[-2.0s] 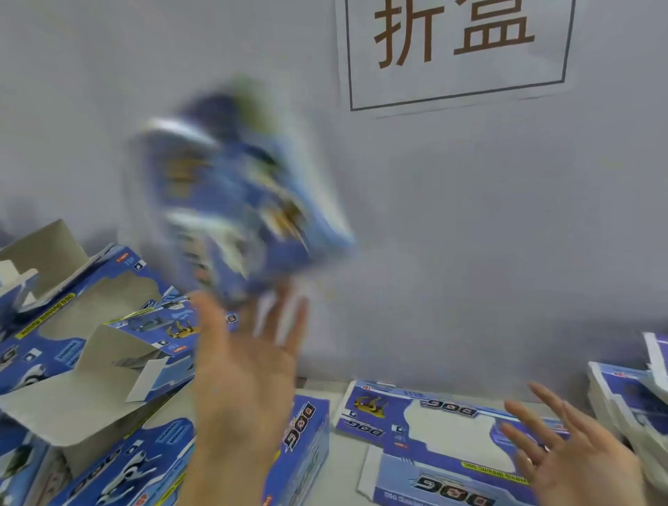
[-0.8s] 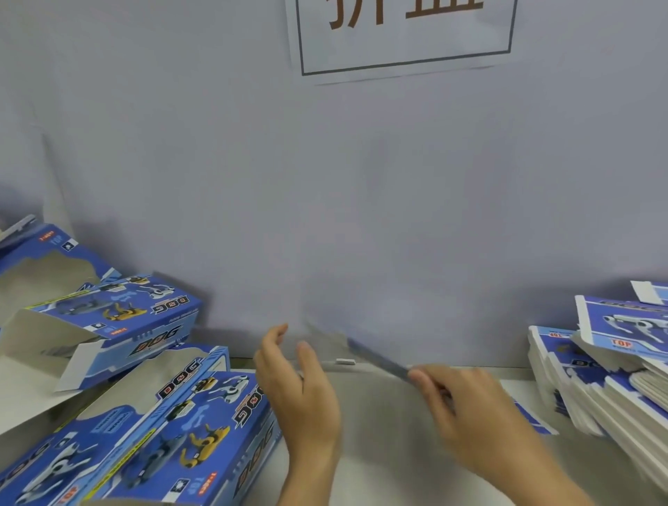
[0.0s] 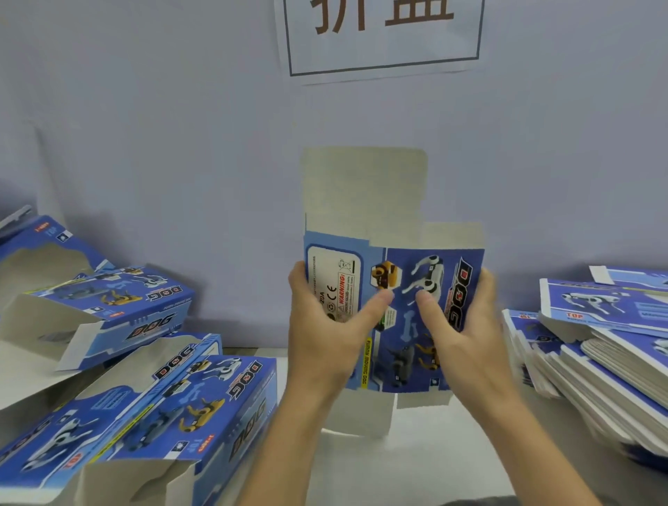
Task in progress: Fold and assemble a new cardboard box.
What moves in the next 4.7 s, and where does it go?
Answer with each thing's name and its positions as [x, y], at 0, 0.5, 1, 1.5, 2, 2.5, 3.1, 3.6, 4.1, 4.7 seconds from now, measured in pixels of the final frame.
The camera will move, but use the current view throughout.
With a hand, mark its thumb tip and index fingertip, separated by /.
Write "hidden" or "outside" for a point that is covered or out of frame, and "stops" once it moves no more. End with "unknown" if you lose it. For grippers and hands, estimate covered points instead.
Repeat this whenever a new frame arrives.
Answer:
blue robot dog toy box: [392, 308] [376, 309] [378, 330] [390, 343] [377, 321] [381, 304] [357, 331] [373, 339] [378, 347] [366, 348]
left hand: [392, 291]/[338, 258] [400, 304]/[297, 258] [408, 329]/[334, 213] [415, 356]/[315, 274] [352, 307]/[298, 250] [386, 310]/[366, 272] [341, 272]/[252, 209] [367, 280]/[318, 262] [300, 272]/[274, 219] [245, 236]/[300, 249]
right hand: [422, 288]/[443, 269] [444, 270]/[426, 272] [436, 259]/[436, 290] [458, 256]/[484, 307] [376, 327]/[402, 242] [383, 281]/[429, 217] [352, 306]/[407, 216] [375, 300]/[386, 255] [413, 277]/[401, 213] [466, 237]/[405, 251]

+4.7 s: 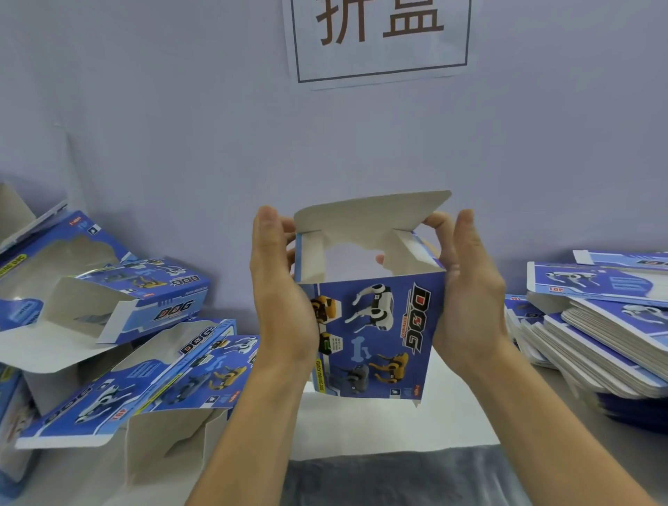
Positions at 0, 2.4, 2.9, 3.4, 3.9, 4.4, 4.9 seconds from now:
blue robot dog toy box: [371, 318] [470, 373] [461, 370] [426, 308] [389, 305] [369, 305] [374, 307]
left hand: [275, 207]/[315, 225] [337, 242]/[334, 214] [333, 247]/[330, 243] [281, 235]/[265, 229] [326, 212]/[317, 196] [309, 235]/[306, 221] [323, 255]/[341, 234]

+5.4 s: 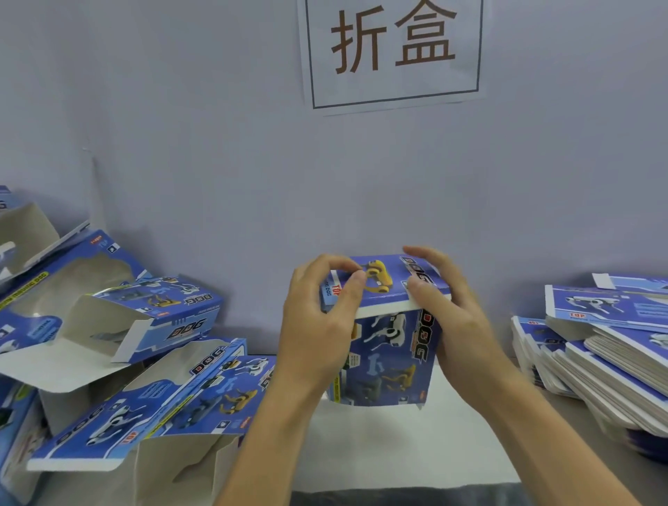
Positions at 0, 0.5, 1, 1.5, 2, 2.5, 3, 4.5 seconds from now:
blue robot dog toy box: [384, 329] [381, 340] [387, 343] [391, 343] [393, 340] [379, 337] [384, 335] [390, 302]
left hand: [366, 264]/[365, 273] [368, 280]/[354, 268] [387, 278]/[367, 271] [388, 276]/[375, 272] [371, 272]/[384, 263] [374, 298]/[362, 272] [354, 283]/[368, 287] [339, 286]/[311, 280]
right hand: [402, 274]/[403, 250] [405, 269]/[397, 264] [416, 267]/[405, 265] [414, 270]/[405, 269] [432, 266]/[415, 267] [406, 288]/[401, 271] [409, 286]/[405, 274] [414, 306]/[432, 257]

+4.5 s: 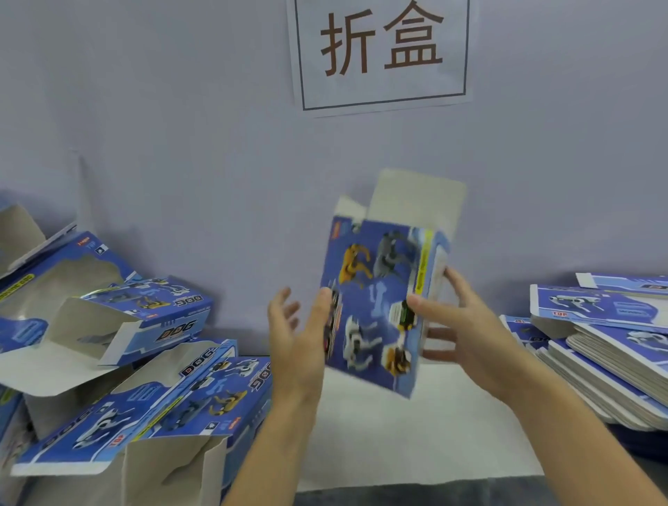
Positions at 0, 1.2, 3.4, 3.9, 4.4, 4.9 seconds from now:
blue robot dog toy box: [378, 303] [351, 400] hidden hidden [406, 433] [406, 384]
left hand: [327, 287]/[300, 281] [315, 316]/[312, 284] unknown
right hand: [400, 306]/[419, 257] [380, 320]/[375, 282] unknown

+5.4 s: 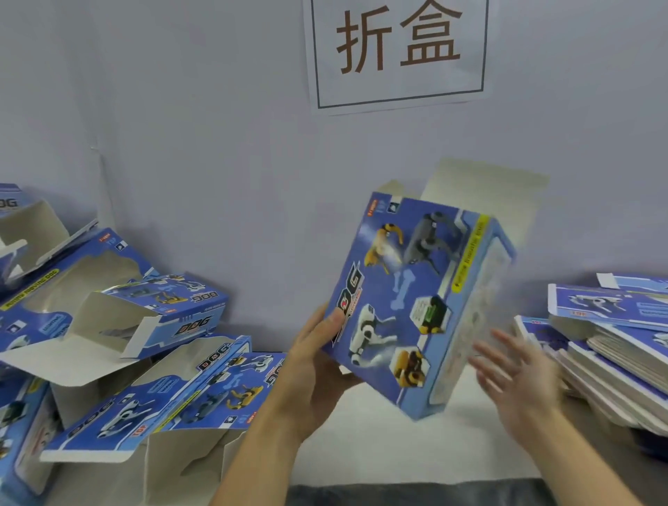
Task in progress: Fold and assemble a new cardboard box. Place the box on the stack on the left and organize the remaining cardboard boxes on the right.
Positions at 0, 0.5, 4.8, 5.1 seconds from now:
blue robot dog toy box: [417, 303] [109, 137] hidden hidden
stack of flat blue boxes: [607, 360] [607, 360] [425, 399] [413, 402]
flat blue robot dog box: hidden hidden [388, 386] [422, 351]
left hand: [354, 315]/[368, 300] [162, 231]/[189, 228] [307, 373]/[317, 394] [312, 372]/[317, 389]
right hand: [513, 339]/[495, 323] [446, 371]/[425, 371] [444, 385]/[449, 402] [528, 330]/[530, 336]

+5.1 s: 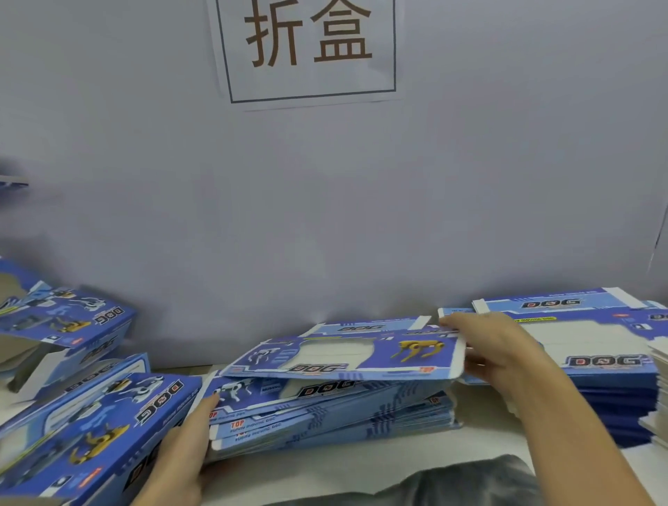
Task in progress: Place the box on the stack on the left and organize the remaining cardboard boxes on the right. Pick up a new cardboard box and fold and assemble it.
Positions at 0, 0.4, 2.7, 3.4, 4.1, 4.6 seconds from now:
flat blue robot dog box: [344, 353] [371, 346] [368, 366] [367, 259] [325, 315] [326, 333]
left hand: [230, 388]/[238, 405] [233, 385]/[231, 398] [254, 321]/[260, 329] [253, 272]/[254, 257] [334, 308]/[278, 283] [338, 302]/[271, 222]
right hand: [440, 323]/[442, 329] [477, 327]/[481, 312] [285, 411]/[297, 367] [465, 163]/[448, 219] [356, 259]/[367, 256] [363, 252]/[346, 261]

